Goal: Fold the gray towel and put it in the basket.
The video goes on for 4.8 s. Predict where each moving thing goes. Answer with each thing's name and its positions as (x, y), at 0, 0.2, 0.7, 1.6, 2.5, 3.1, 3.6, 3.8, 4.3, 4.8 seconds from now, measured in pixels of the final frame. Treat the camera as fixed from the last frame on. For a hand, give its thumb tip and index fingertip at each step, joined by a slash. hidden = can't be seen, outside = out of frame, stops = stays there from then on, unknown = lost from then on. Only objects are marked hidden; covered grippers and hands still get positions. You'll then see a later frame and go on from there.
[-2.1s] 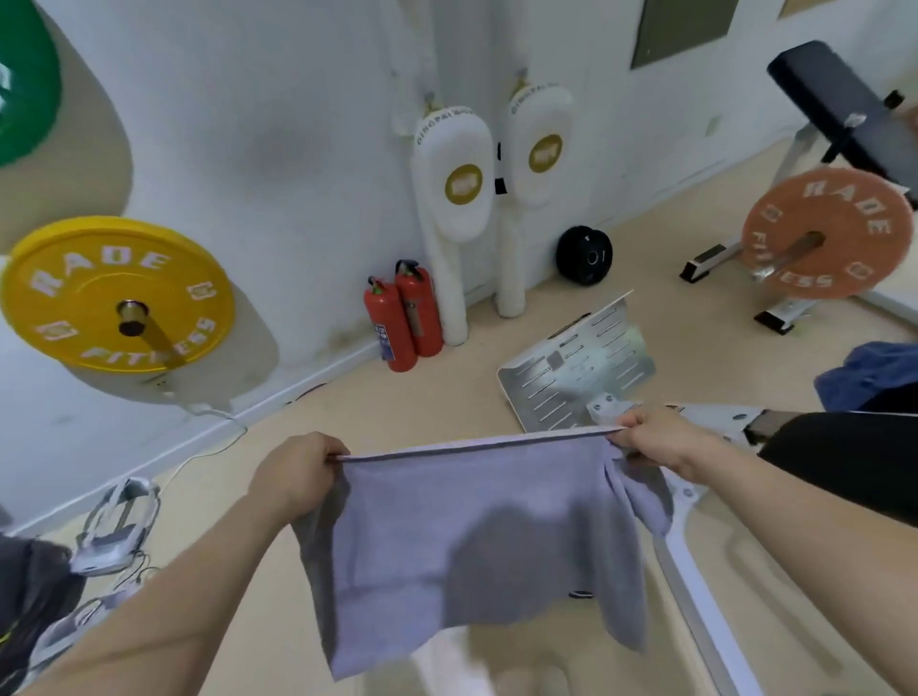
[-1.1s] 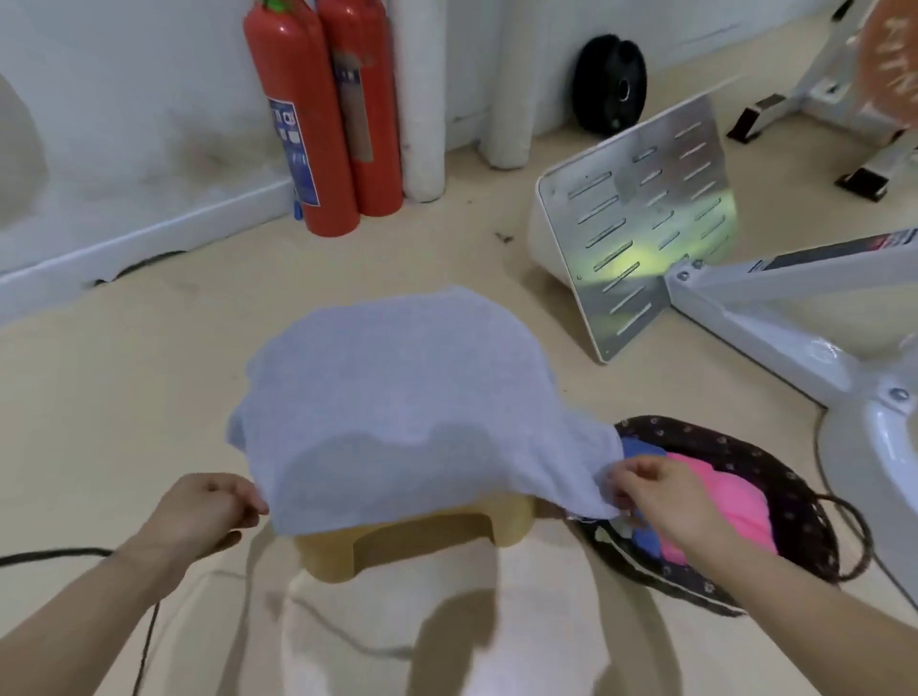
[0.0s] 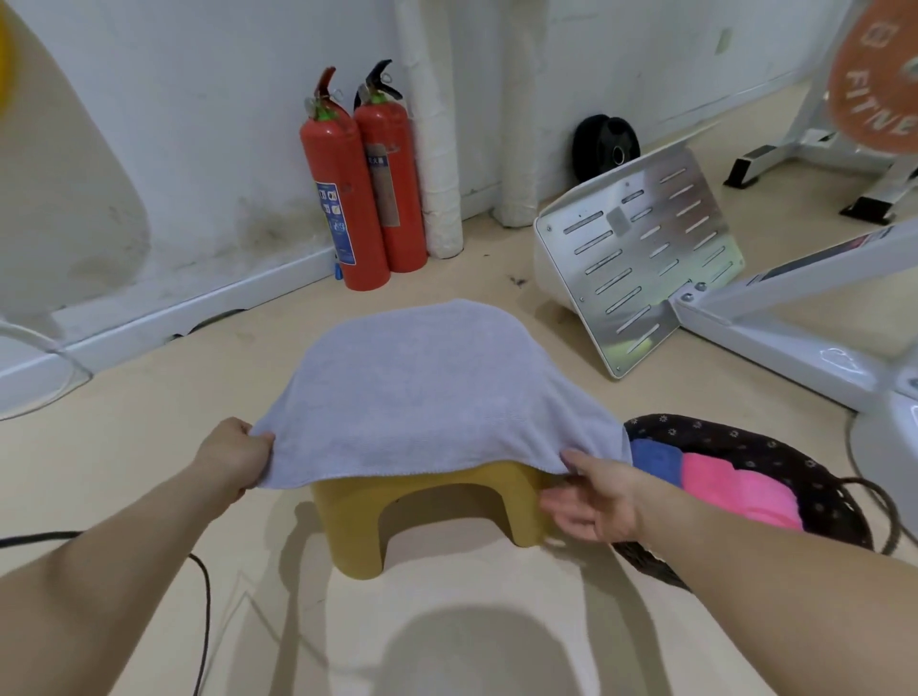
gray towel: (430, 395) (422, 393) (437, 378) (455, 396) (448, 351) (396, 249) (417, 209) (420, 277) (410, 270) (420, 435)
left hand: (264, 437)/(257, 450) (245, 431)/(238, 440) (354, 316)/(342, 299) (442, 303)/(450, 296) (383, 206)/(400, 202) (148, 44)/(152, 7) outside (179, 69)/(211, 26) (124, 63)/outside (308, 325)/(326, 308)
right hand: (560, 456)/(555, 487) (586, 415)/(593, 407) (511, 257)/(513, 258) (446, 306)/(461, 334) (478, 306)/(482, 307) (610, 207)/(617, 179) (677, 111)/(703, 66) (668, 210)/(664, 195) (636, 113)/(626, 69) (487, 348)/(491, 335)

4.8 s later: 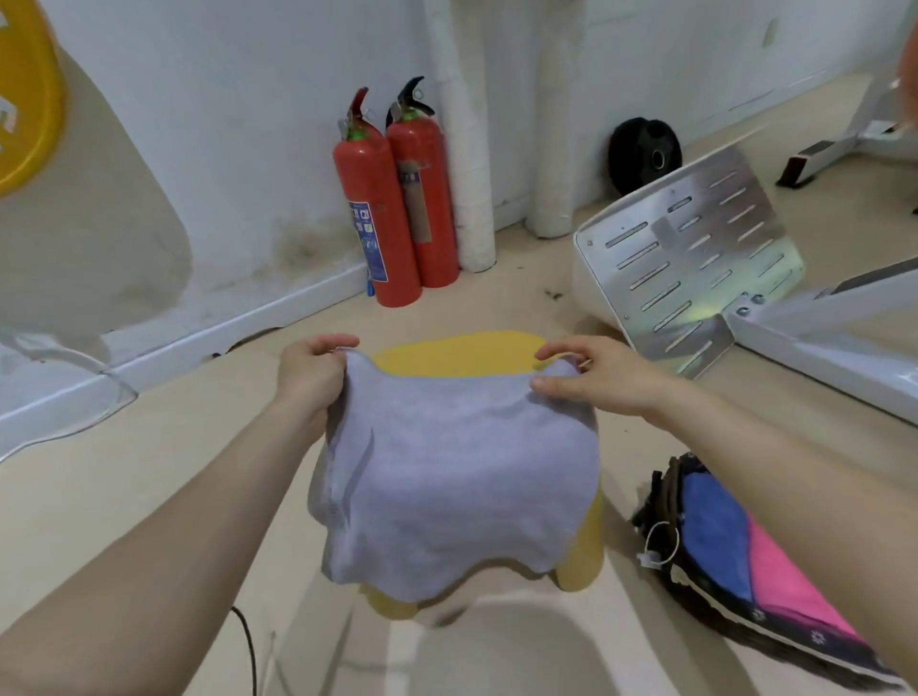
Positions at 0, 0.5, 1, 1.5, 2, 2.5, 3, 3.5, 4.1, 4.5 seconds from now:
gray towel: (459, 476) (456, 464) (423, 206) (460, 401) (460, 409) (463, 412) (467, 428) (484, 420) (494, 444) (495, 436)
left hand: (342, 357)/(360, 339) (300, 396)/(331, 379) (194, 121)/(194, 98) (301, 453)/(322, 458) (329, 457)/(322, 475) (320, 474)/(334, 469) (374, 524)/(380, 533) (459, 381)/(483, 382) (484, 374)/(481, 353) (486, 366)/(486, 318)
right hand: (531, 384)/(535, 368) (564, 354)/(560, 346) (634, 67)/(619, 72) (592, 444)/(580, 441) (583, 436)/(586, 452) (599, 467)/(598, 438) (609, 418)/(610, 411) (519, 373)/(502, 323) (479, 365)/(463, 362) (484, 347)/(472, 348)

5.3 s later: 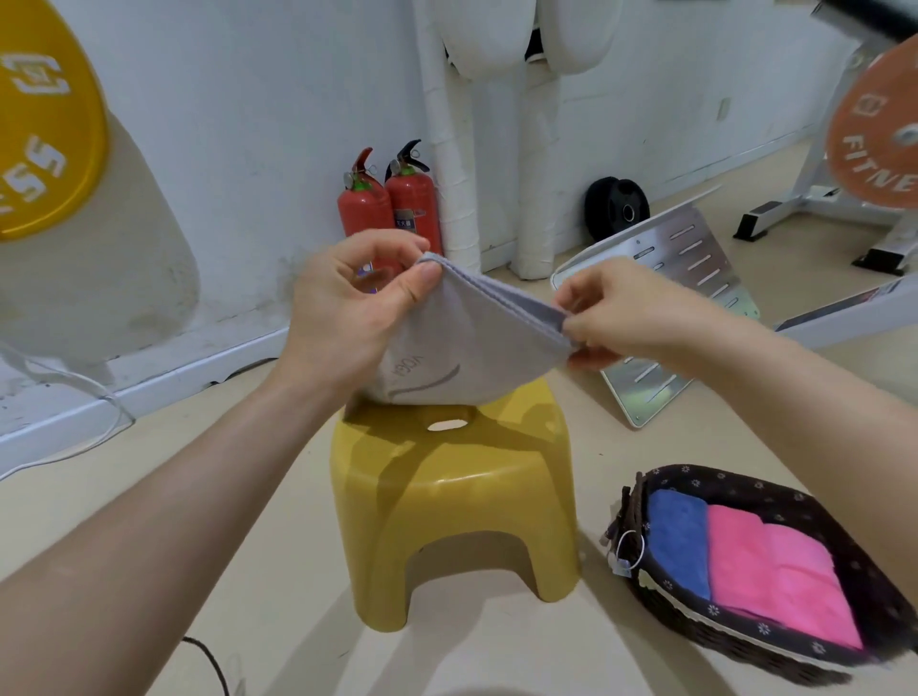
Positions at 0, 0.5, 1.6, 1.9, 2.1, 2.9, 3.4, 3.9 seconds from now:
gray towel: (466, 337) (487, 428) (476, 384) (451, 422) (448, 422) (481, 457) (467, 407) (463, 425)
left hand: (441, 260)/(436, 254) (505, 178)/(489, 178) (355, 380)/(337, 384) (364, 379)/(365, 385) (361, 388)/(355, 406) (366, 446)/(374, 431) (332, 448)/(369, 444) (359, 469)/(385, 446)
right hand: (571, 326)/(548, 328) (500, 244)/(524, 261) (570, 304)/(566, 316) (546, 365)/(552, 379) (527, 371)/(537, 371) (576, 407)/(574, 397) (605, 412)/(571, 405) (542, 446)/(527, 440)

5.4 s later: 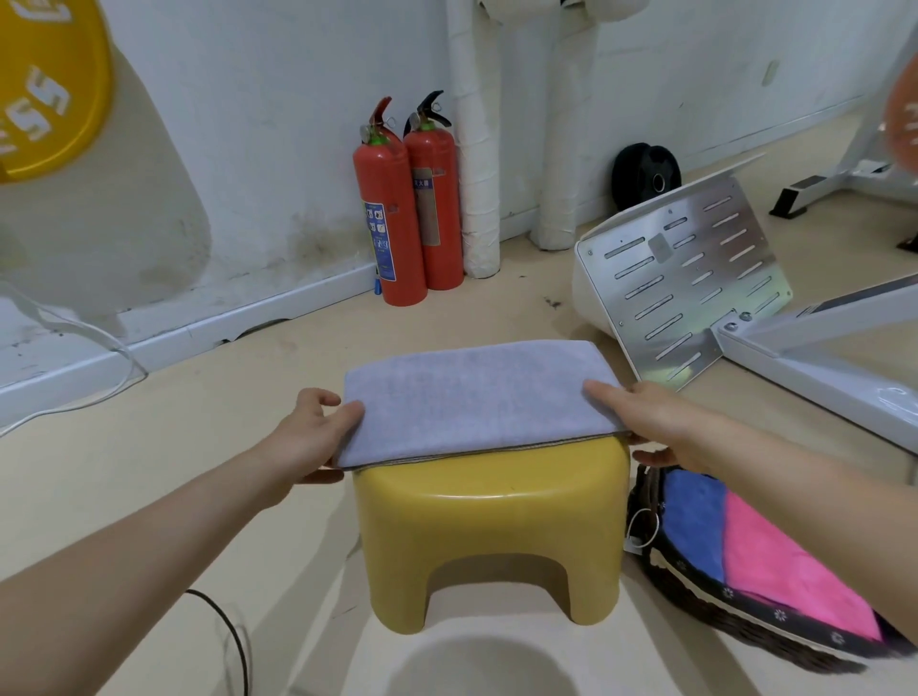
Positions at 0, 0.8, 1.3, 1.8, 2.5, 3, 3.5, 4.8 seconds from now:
gray towel: (480, 402) (488, 411) (501, 407) (517, 398) (507, 427) (527, 447) (487, 411) (477, 404)
left hand: (364, 402)/(348, 402) (371, 437)/(390, 393) (423, 352)/(439, 319) (490, 337)/(496, 319) (508, 368)/(479, 357) (463, 386)/(482, 376) (429, 452)/(434, 442) (461, 446)/(457, 412)
right hand: (584, 383)/(604, 416) (598, 403)/(606, 387) (545, 331)/(549, 341) (505, 338)/(479, 338) (497, 386)/(497, 377) (566, 369)/(572, 378) (565, 434)/(539, 439) (521, 471)/(499, 428)

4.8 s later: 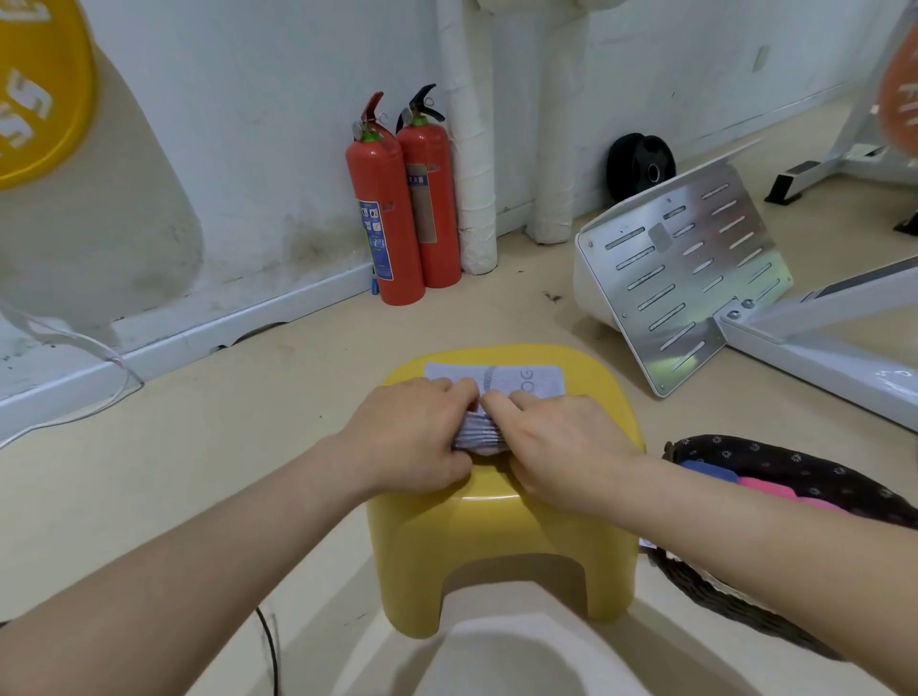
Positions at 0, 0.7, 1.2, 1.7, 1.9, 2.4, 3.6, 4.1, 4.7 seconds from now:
gray towel: (488, 402) (466, 394) (497, 384) (500, 407) (512, 424) (685, 374) (744, 481) (744, 492) (752, 517)
left hand: (474, 446)/(467, 411) (458, 377)/(452, 374) (464, 350)/(450, 361) (472, 378)/(445, 376) (476, 409)/(475, 394) (681, 393)/(673, 367) (806, 538)/(795, 528) (785, 526)/(772, 489) (777, 542)/(732, 466)
right hand: (535, 469)/(512, 426) (515, 423)/(511, 374) (524, 359)/(524, 357) (527, 403)/(512, 379) (548, 422)/(524, 406) (698, 376)/(662, 358) (751, 486)/(747, 462) (733, 482)/(744, 469) (758, 525)/(731, 469)

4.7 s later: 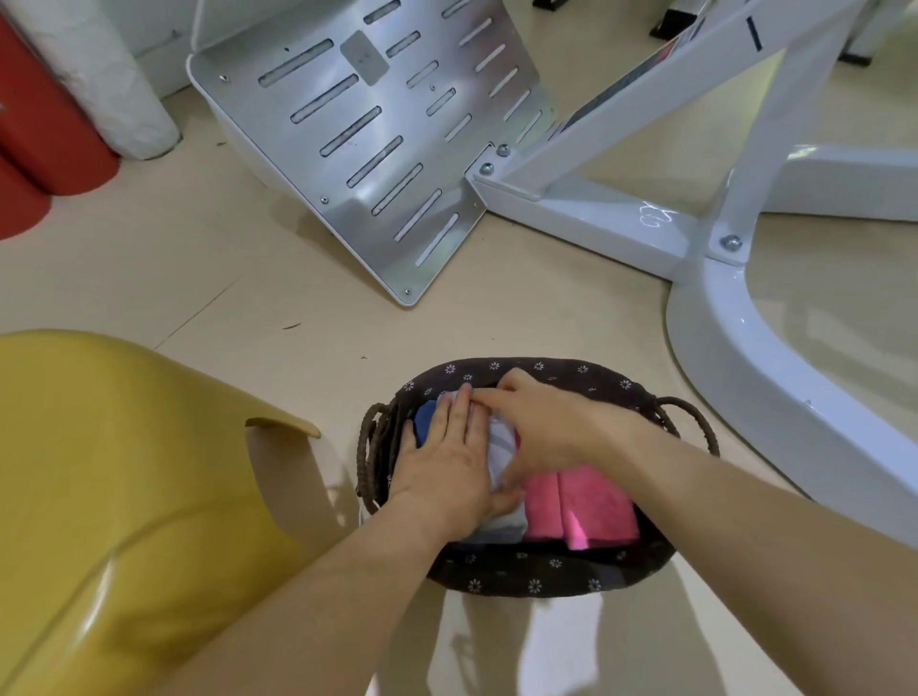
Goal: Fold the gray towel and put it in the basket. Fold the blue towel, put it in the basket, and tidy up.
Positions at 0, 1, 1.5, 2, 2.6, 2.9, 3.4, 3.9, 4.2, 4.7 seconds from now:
left hand: (525, 483)/(478, 393) (504, 523)/(481, 392) (428, 623)/outside unknown
right hand: (499, 476)/(474, 401) (485, 533)/(483, 403) (555, 529)/(550, 447) unknown

